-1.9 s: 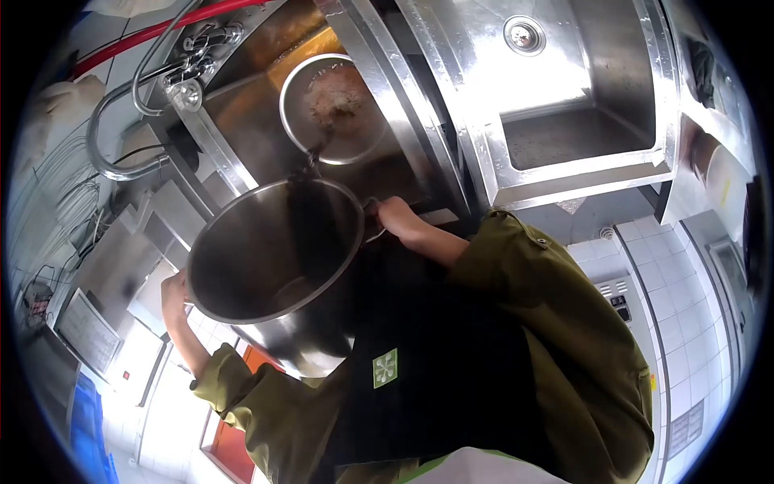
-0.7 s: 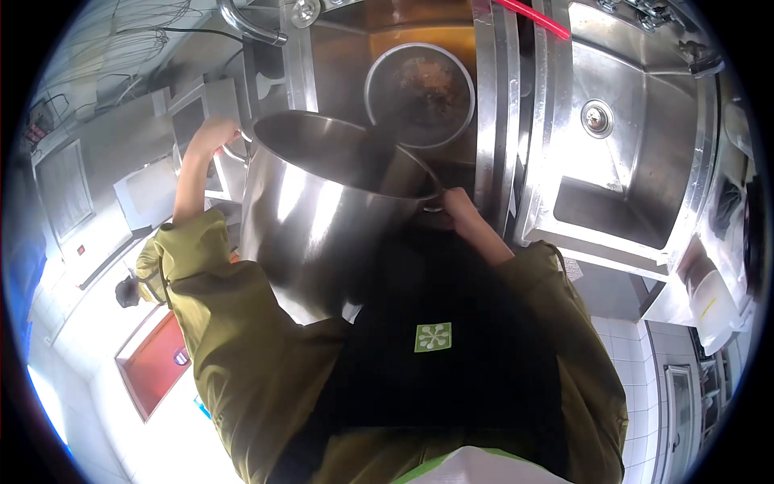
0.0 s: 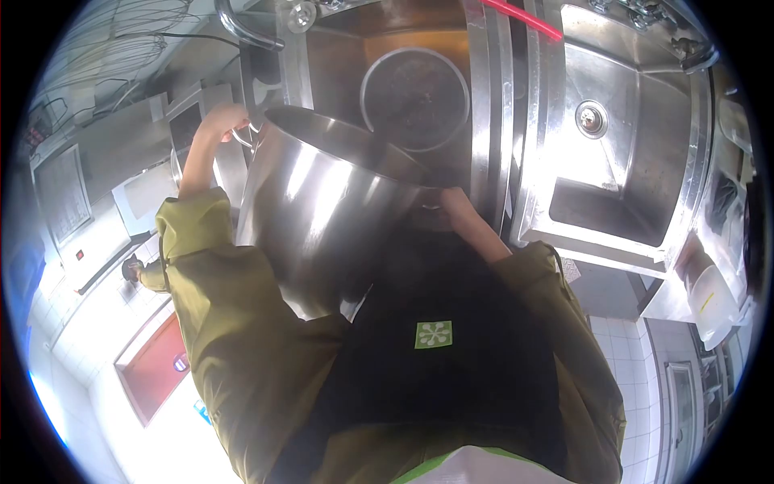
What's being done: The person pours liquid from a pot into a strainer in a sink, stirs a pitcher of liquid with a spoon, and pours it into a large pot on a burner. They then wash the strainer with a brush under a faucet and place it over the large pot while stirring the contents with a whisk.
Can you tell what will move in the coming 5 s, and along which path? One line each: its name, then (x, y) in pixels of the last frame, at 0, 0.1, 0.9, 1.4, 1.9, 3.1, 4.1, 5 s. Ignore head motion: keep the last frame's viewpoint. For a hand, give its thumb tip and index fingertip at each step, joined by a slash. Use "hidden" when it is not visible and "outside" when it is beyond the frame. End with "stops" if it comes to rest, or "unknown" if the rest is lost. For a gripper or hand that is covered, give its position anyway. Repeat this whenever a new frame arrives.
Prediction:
large stainless steel pot: (327, 203) (326, 203) (288, 237) (280, 243) (336, 280) (249, 422) (138, 284) (125, 223)
left hand: (241, 118)/(236, 123) (243, 116)/(238, 121) (249, 106)/(252, 118) (245, 109)/(249, 118) (222, 149)/(223, 160) (218, 361)/(227, 350) (138, 274)/(144, 267) (124, 205)/(126, 197)
right hand: (432, 190)/(424, 194) (431, 192)/(423, 195) (441, 209)/(432, 207) (446, 203)/(437, 200) (439, 212)/(436, 226) (343, 251)/(348, 251) (101, 198)/(113, 192) (122, 167)/(124, 168)

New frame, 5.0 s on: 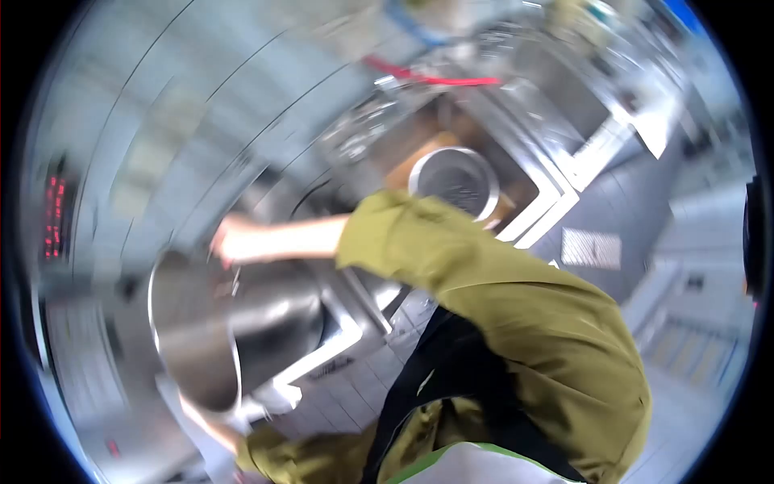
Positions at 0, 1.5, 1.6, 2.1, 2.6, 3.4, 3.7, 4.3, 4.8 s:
large stainless steel pot: (236, 327) hidden hidden (409, 209) stops
long-handled steel ladle: hidden hidden hidden hidden hidden (646, 54) (675, 57) (688, 75) (687, 62)
clear plastic container lid: hidden (626, 51) (626, 51) (626, 51) (627, 50) (642, 45) (635, 35) (626, 52) (628, 52)
left hand: (198, 362)/(197, 355) (558, 168)/(545, 165) (582, 154)/(570, 150) (648, 130)/(643, 130) (680, 132)/(676, 133) (652, 56)/(650, 56) (687, 72)/(683, 71) (704, 95)/(701, 93) (702, 84)/(699, 81)
right hand: (222, 257)/(226, 261) (667, 92)/(661, 96) (668, 91)/(662, 95) (663, 61)/(661, 61) (636, 55)/(632, 51) (650, 49)/(648, 45) (645, 42)/(644, 38) (639, 59)/(637, 58) (693, 74)/(694, 76)

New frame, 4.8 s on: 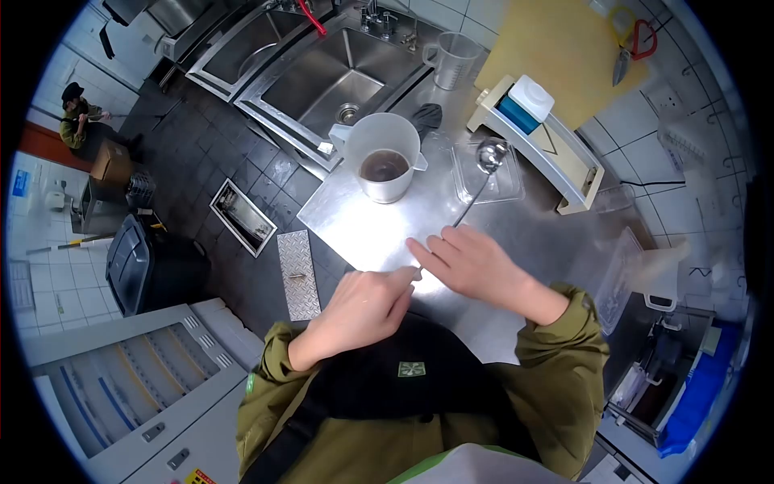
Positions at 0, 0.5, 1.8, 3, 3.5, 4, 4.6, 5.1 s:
long-handled steel ladle: (462, 215) (421, 94) (375, 143) (365, 160) (369, 159) (370, 150) (367, 141) (363, 140)
left hand: (411, 293)/(419, 279) (319, 127)/(324, 112) (331, 153)/(330, 153) stops
right hand: (443, 260)/(420, 247) (429, 80)/(433, 73) (370, 151)/(374, 153) (357, 170)/(361, 170) (366, 172)/(369, 170) (364, 158)/(369, 159) (361, 145)/(364, 145) (356, 144)/(359, 145)

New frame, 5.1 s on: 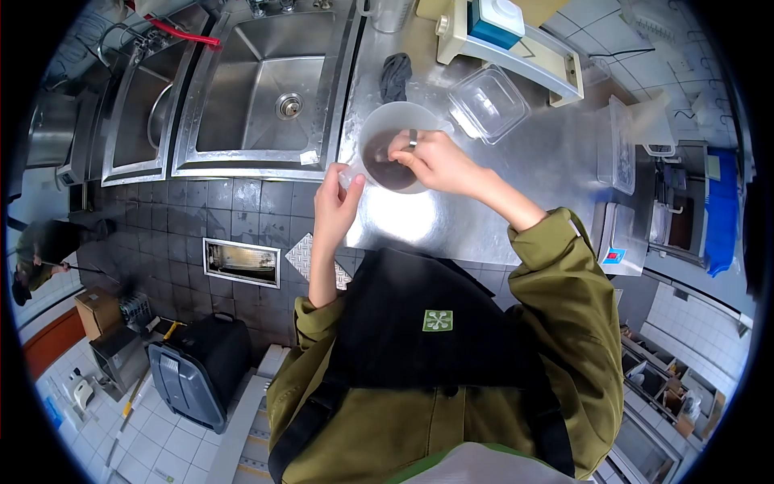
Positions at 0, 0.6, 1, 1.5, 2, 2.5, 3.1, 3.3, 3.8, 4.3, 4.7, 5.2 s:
long-handled steel ladle: (403, 145) (414, 145) (418, 148) (419, 143) (423, 138) (421, 136) (408, 163) (410, 150) (409, 147) (425, 153) (431, 145) (448, 148)
left hand: (360, 175)/(354, 177) (360, 176)/(354, 177) (360, 176)/(354, 177) (361, 175)/(355, 177) (362, 175)/(355, 177) (362, 177)/(356, 177) (359, 183)/(346, 176) (357, 187)/(344, 181) (357, 187)/(347, 180) outside outside (344, 340)/(352, 328)
right hand: (399, 156)/(398, 153) (412, 149)/(410, 149) (417, 154)/(415, 154) (417, 146)/(415, 146) (423, 136)/(424, 139) (419, 139)/(416, 139) (413, 156)/(412, 163) (415, 137)/(418, 144) (411, 130)/(415, 139) (429, 136)/(431, 146) (433, 128)/(432, 134) (453, 142)/(445, 140)

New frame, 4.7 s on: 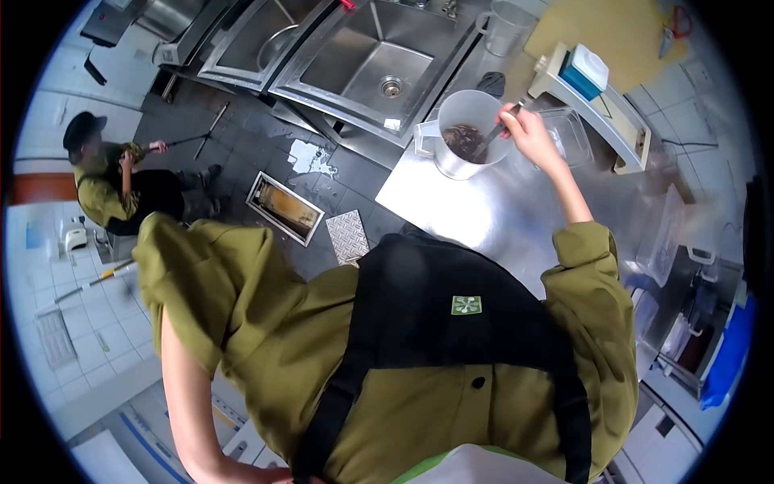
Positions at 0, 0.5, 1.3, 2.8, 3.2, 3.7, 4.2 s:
long-handled steel ladle: (498, 128) (510, 133) (490, 119) (482, 134) (481, 132) (485, 125) (485, 134)
left hand: (270, 465)/outside (369, 198)/(377, 206) (365, 249)/(359, 252) (433, 131)/(427, 134) stops
right hand: (503, 114)/(502, 121) (516, 129)/(511, 128) (488, 122)/(486, 120) stops

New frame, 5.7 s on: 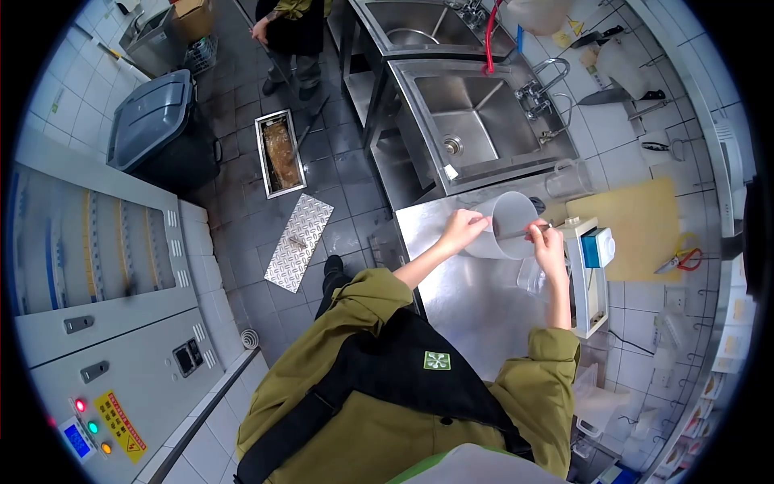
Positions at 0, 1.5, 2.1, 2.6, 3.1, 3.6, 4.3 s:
translucent plastic pitcher with brown liquid: (503, 226) (366, 132) (333, 75) (347, 27) (336, 11) (338, 18) (332, 21)
long-handled steel ladle: (527, 232) (380, 150) (340, 92) (394, 30) (385, 7) (383, 12) (377, 15)
left hand: (488, 219)/(478, 230) (323, 138)/(322, 154) (298, 88)/(298, 103) (317, 34)/(314, 45) (311, 21)/(313, 29) (314, 28)/(315, 36) (307, 31)/(307, 40)
right hand: (533, 225)/(529, 231) (409, 195)/(413, 183) (358, 133)/(366, 124) (455, 15)/(445, 23) outside outside outside

